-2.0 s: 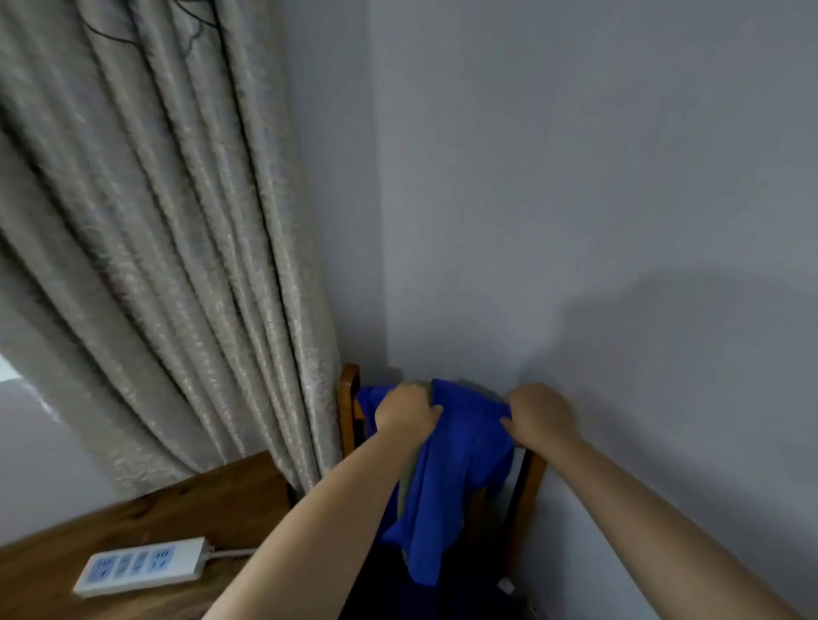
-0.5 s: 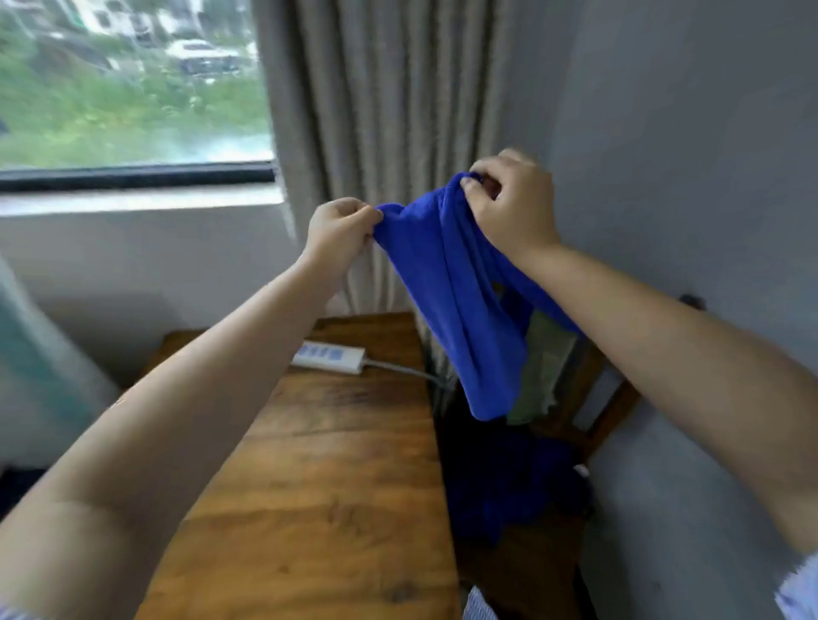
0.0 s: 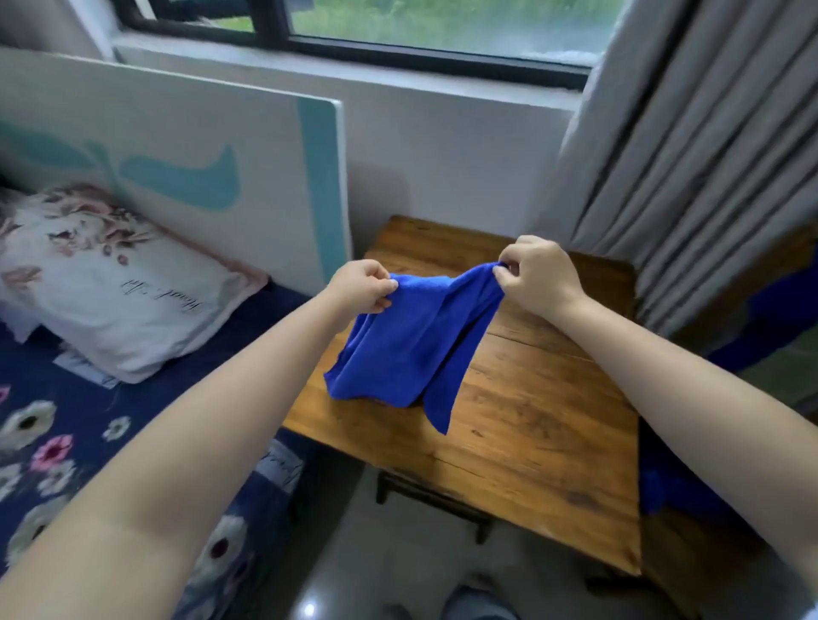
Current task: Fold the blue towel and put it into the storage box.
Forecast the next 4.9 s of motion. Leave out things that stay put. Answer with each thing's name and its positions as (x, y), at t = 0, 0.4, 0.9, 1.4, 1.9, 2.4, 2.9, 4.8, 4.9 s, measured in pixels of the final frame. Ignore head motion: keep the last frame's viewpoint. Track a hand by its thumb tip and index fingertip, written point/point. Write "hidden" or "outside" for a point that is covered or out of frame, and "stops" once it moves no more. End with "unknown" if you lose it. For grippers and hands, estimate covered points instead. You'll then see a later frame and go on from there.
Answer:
blue towel: (415, 339) (397, 321) (429, 236) (410, 329) (412, 334) (413, 335) (411, 326) (400, 349) (401, 356)
left hand: (392, 284)/(389, 287) (341, 268)/(339, 270) (374, 225)/(369, 224) (339, 371)/(335, 368) (348, 355)/(357, 360) (365, 364)/(360, 361) (351, 338)/(350, 342) (305, 362)/(305, 367) (303, 373)/(305, 381)
right hand: (502, 260)/(500, 266) (471, 230)/(470, 238) (502, 212)/(500, 217) (451, 408)/(450, 404) (448, 405)/(449, 408) (458, 401)/(454, 400) (492, 371)/(493, 359) (476, 426)/(466, 429) (480, 439)/(470, 439)

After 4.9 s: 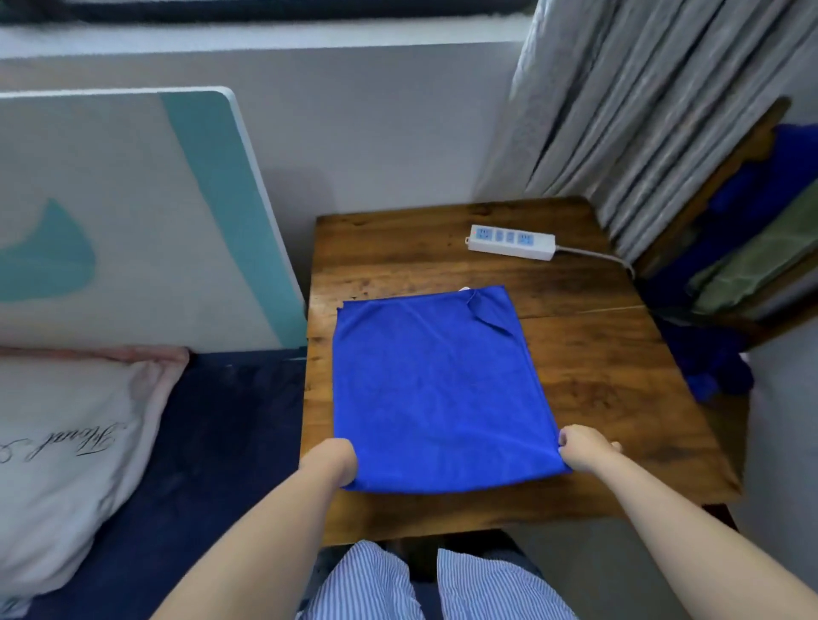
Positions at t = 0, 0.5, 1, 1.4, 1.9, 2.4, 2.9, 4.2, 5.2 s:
blue towel: (438, 390) (450, 427) (453, 411) (449, 400) (449, 380) (453, 388) (456, 383) (444, 221) (428, 213)
left hand: (336, 470)/(337, 474) (343, 449)/(340, 450) (360, 354)/(365, 362) (343, 329)/(345, 328) (347, 336)/(349, 331) (357, 323)/(360, 327) (373, 335)/(373, 327) (317, 138)/(318, 137) (298, 129)/(293, 136)
right hand: (572, 447)/(560, 452) (575, 474)/(583, 479) (498, 345)/(509, 354) (481, 324)/(495, 329) (534, 328)/(534, 321) (516, 310)/(511, 313) (507, 313)/(508, 319) (590, 128)/(575, 127) (575, 132)/(565, 134)

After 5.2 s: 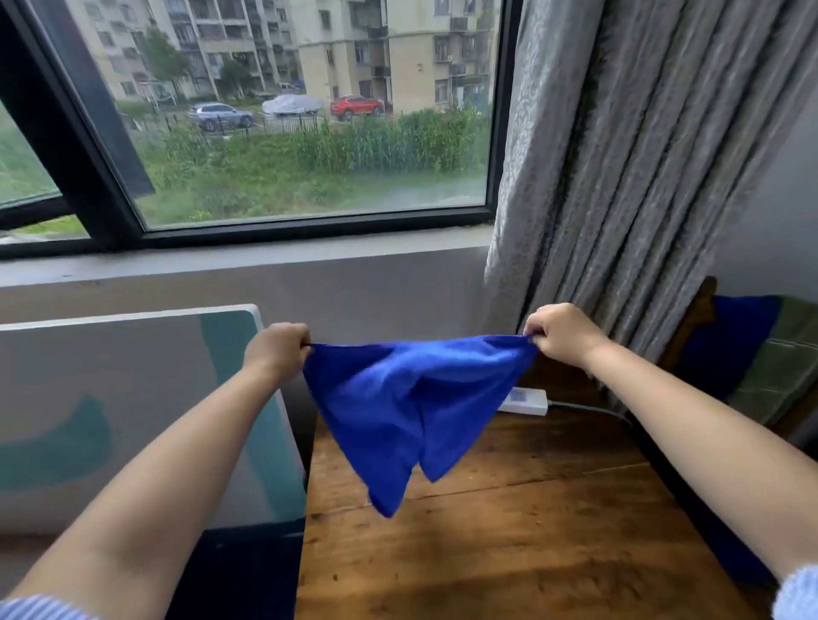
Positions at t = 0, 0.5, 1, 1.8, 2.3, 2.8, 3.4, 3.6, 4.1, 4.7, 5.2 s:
blue towel: (415, 403) (453, 411) (411, 413) (422, 499) (432, 572) (436, 579) (447, 565) (445, 577) (443, 571) (441, 511) (442, 537)
left hand: (305, 341)/(300, 345) (313, 401)/(314, 399) (307, 333)/(306, 337) (317, 569)/(318, 565) outside outside (382, 499)/(373, 499) (390, 488)/(384, 484) (353, 485)/(355, 475) (338, 436)/(337, 433) (327, 545)/(328, 540)
right hand: (532, 334)/(525, 333) (543, 346)/(534, 351) (519, 319)/(509, 321) (551, 525)/(538, 526) outside (505, 552)/(511, 555) (507, 455)/(495, 453) (531, 449)/(526, 448) (506, 462)/(496, 458) (508, 405)/(505, 408) (546, 525)/(543, 528)

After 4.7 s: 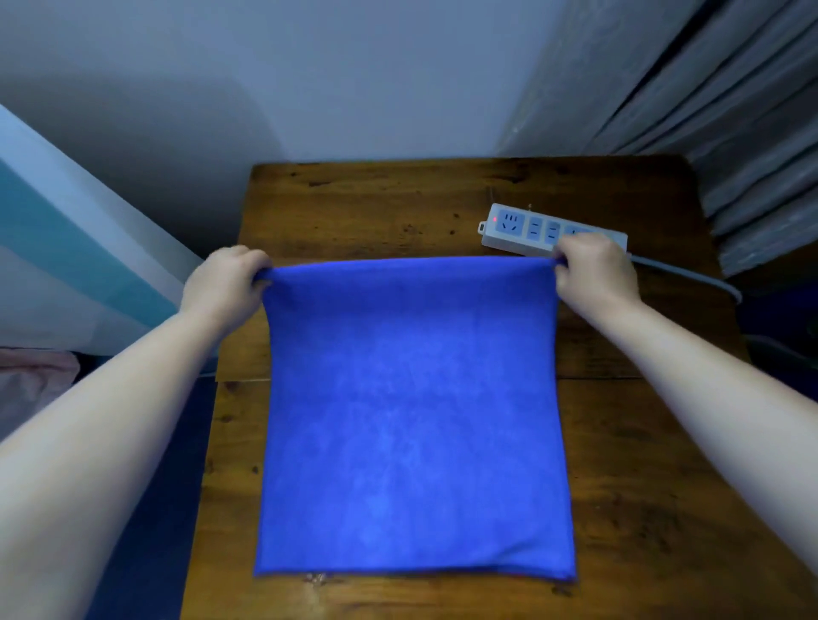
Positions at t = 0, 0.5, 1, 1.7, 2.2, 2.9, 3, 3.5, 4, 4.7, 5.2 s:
blue towel: (415, 409) (408, 460) (406, 485) (406, 483) (412, 469) (410, 462) (415, 461) (444, 486) (469, 476) (431, 473) (400, 467)
left hand: (259, 273)/(260, 266) (234, 441)/(236, 434) (252, 522)/(259, 518) (288, 514)/(278, 519) (261, 618)/(275, 583) (353, 434)/(338, 387) (352, 435)/(335, 389) (491, 402)/(493, 374) (544, 388)/(563, 390) (353, 403)/(382, 410) (281, 431)/(314, 421)
right hand: (568, 258)/(560, 261) (580, 475)/(574, 475) (598, 559)/(588, 561) (547, 555)/(540, 544) (511, 585)/(500, 585) (449, 430)/(462, 386) (500, 435)/(521, 394) (523, 516)/(576, 491) (573, 516)/(589, 517) (435, 564)/(431, 546) outside

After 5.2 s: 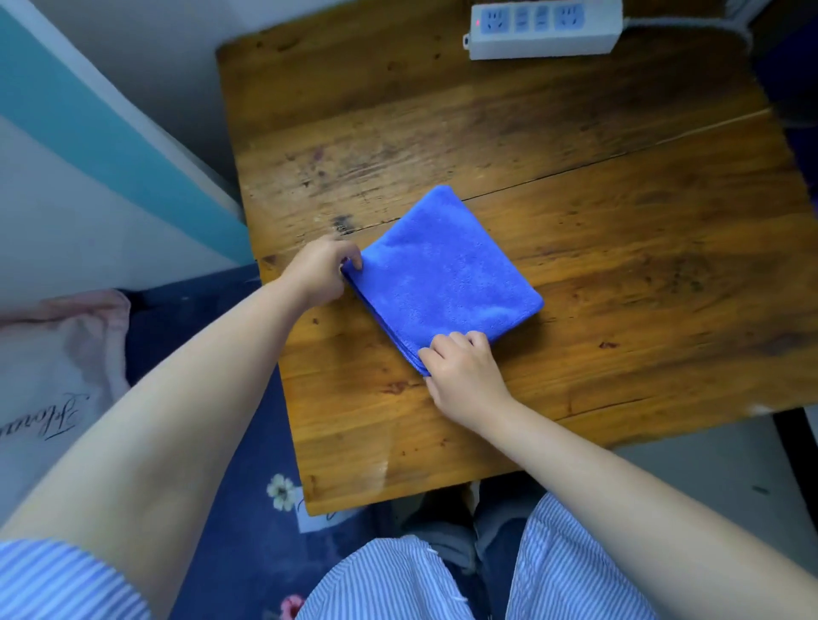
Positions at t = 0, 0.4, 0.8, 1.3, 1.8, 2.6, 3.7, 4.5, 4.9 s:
blue towel: (442, 275) (433, 289) (435, 287) (431, 281) (431, 277) outside outside outside outside
left hand: (328, 277)/(354, 267) (371, 281)/(362, 249) (412, 295)/(380, 253) (478, 400)/(454, 361) (498, 415)/(457, 373) outside outside outside outside
right hand: (439, 414)/(436, 397) (480, 288)/(474, 258) (463, 319)/(459, 265) (521, 304)/(509, 310) (499, 293)/(486, 285) outside outside outside outside

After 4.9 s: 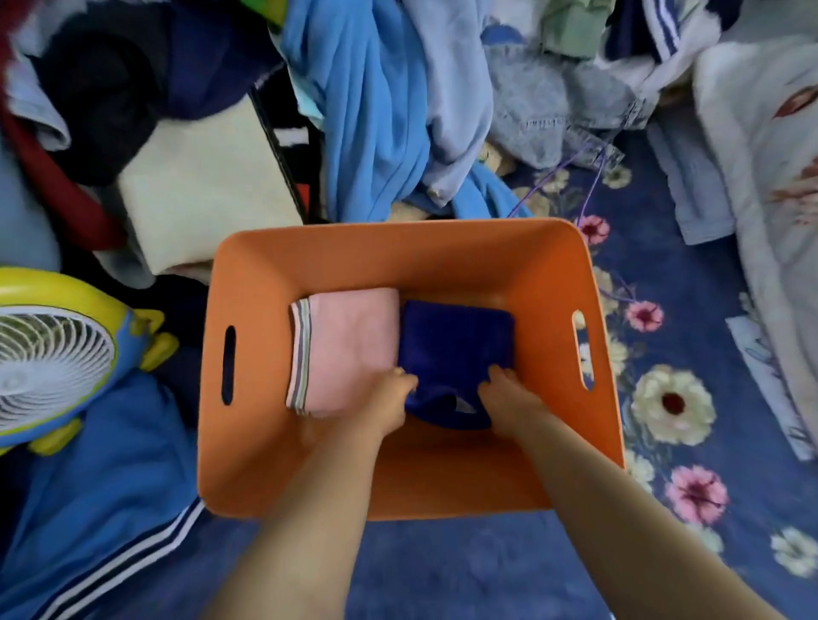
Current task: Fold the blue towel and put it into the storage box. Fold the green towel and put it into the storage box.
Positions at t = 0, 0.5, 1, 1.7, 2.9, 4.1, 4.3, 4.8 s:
blue towel: (456, 358) (458, 369) (454, 342) (472, 374) (472, 374) hidden hidden hidden
left hand: (397, 401)/(408, 397) (413, 413)/(411, 406) (401, 391)/(411, 377) (409, 336)/(409, 308) unknown
right hand: (492, 409)/(483, 390) (485, 406)/(488, 401) (485, 393)/(483, 365) (536, 327)/(517, 305) unknown

